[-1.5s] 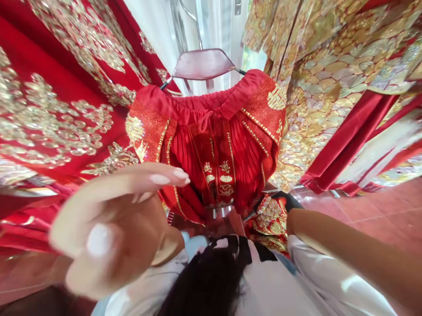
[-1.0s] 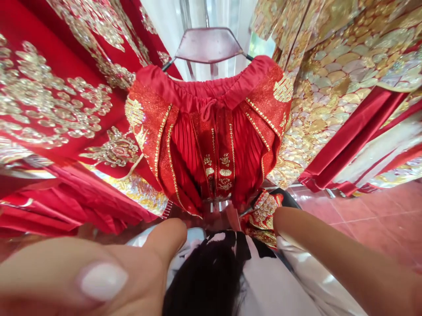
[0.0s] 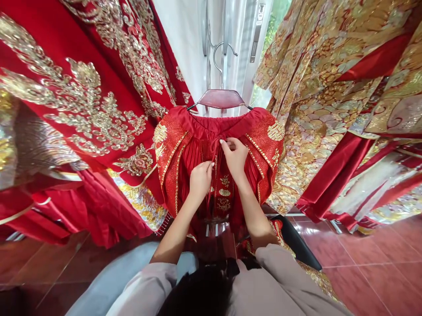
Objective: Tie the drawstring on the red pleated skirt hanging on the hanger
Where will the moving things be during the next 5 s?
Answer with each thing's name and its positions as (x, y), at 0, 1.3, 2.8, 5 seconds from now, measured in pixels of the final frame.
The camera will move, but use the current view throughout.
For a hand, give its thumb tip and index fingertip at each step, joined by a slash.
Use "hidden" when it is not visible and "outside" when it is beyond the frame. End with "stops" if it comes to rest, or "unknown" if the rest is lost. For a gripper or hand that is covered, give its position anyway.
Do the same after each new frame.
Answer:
left hand: (212, 165)/(215, 166) (218, 137)/(225, 137) (218, 141)/(219, 131) (214, 157)/(215, 153)

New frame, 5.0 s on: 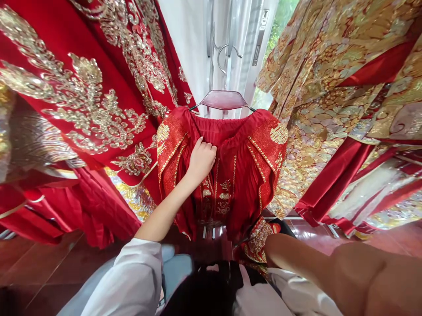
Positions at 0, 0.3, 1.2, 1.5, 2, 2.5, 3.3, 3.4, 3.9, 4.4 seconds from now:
red pleated skirt with gold embroidery: (222, 167) (219, 171) (212, 174) (211, 175) (214, 178) (214, 183) (210, 203) (209, 203) (214, 191) (204, 172)
left hand: (213, 158)/(215, 153) (208, 163)/(215, 162) (197, 163)/(206, 156) (194, 134)/(179, 128) (154, 121)/(154, 122) (147, 128)/(149, 126) (170, 168)/(168, 167) (167, 161)/(164, 159) (161, 139)/(161, 137) (176, 84)/(175, 89)

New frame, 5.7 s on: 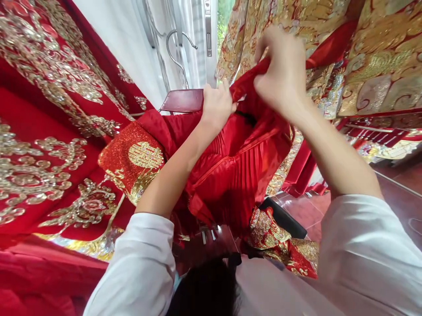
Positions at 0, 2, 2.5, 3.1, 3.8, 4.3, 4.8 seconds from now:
red pleated skirt with gold embroidery: (218, 158) (209, 178) (200, 176) (198, 177) (215, 169) (199, 180) (201, 179)
left hand: (237, 101)/(232, 92) (152, 123)/(155, 130) (133, 73)/(143, 101) (147, 113)/(156, 131) (220, 99)/(211, 103) stops
right hand: (264, 83)/(253, 68) (237, 104)/(236, 109) (226, 105)/(225, 116) (221, 102)/(220, 106) (262, 101)/(268, 97) (237, 144)/(234, 139) (252, 133)/(255, 132)

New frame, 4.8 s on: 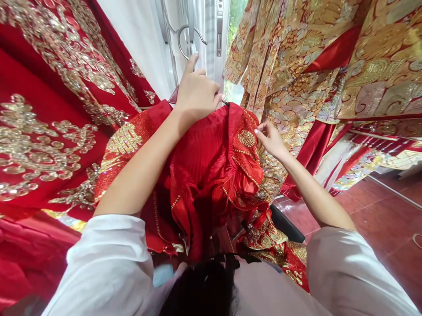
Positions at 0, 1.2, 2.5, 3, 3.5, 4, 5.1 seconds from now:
red pleated skirt with gold embroidery: (201, 174) (204, 169) (203, 161) (199, 161) (198, 164) (198, 159) (201, 160)
left hand: (225, 95)/(216, 100) (171, 94)/(166, 115) (198, 192)/(200, 197) (212, 201)/(215, 209) (201, 187)/(195, 182) (202, 215)/(205, 216) (205, 206)/(202, 202)
right hand: (254, 132)/(257, 131) (224, 97)/(232, 105) (210, 179)/(218, 189) (209, 183)/(217, 194) (217, 188)/(228, 201) (204, 219)/(210, 221) (203, 196)/(205, 205)

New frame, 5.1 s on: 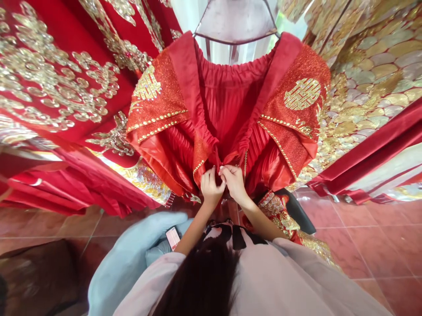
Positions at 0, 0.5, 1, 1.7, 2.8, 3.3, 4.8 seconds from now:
left hand: (221, 176)/(219, 172) (221, 168)/(222, 173) (220, 174)/(221, 179) (213, 162)/(220, 166) (211, 174)/(212, 170) (221, 162)/(215, 160) (221, 165)/(226, 166)
right hand: (221, 166)/(221, 176) (224, 146)/(224, 152) (221, 160)/(227, 170) (226, 152)/(232, 163) (214, 172)/(215, 174) (219, 173)/(223, 180) (219, 172)/(220, 177)

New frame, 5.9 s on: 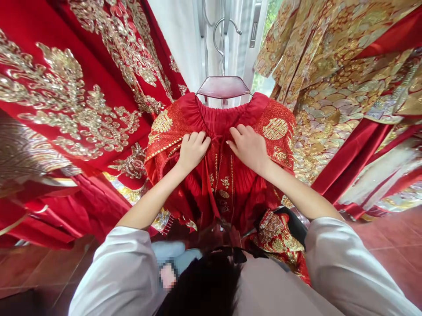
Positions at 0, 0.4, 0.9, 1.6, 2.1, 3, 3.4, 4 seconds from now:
left hand: (209, 143)/(210, 142) (215, 139)/(218, 138) (195, 111)/(179, 114) (219, 114)/(215, 121) (218, 127)/(220, 126) (200, 122)/(197, 131) (191, 97)/(187, 105) (186, 110)/(179, 114)
right hand: (234, 139)/(234, 136) (235, 129)/(231, 128) (259, 117)/(256, 115) (226, 113)/(217, 115) (224, 120)/(215, 123) (242, 118)/(244, 121) (278, 106)/(270, 112) (270, 104)/(264, 103)

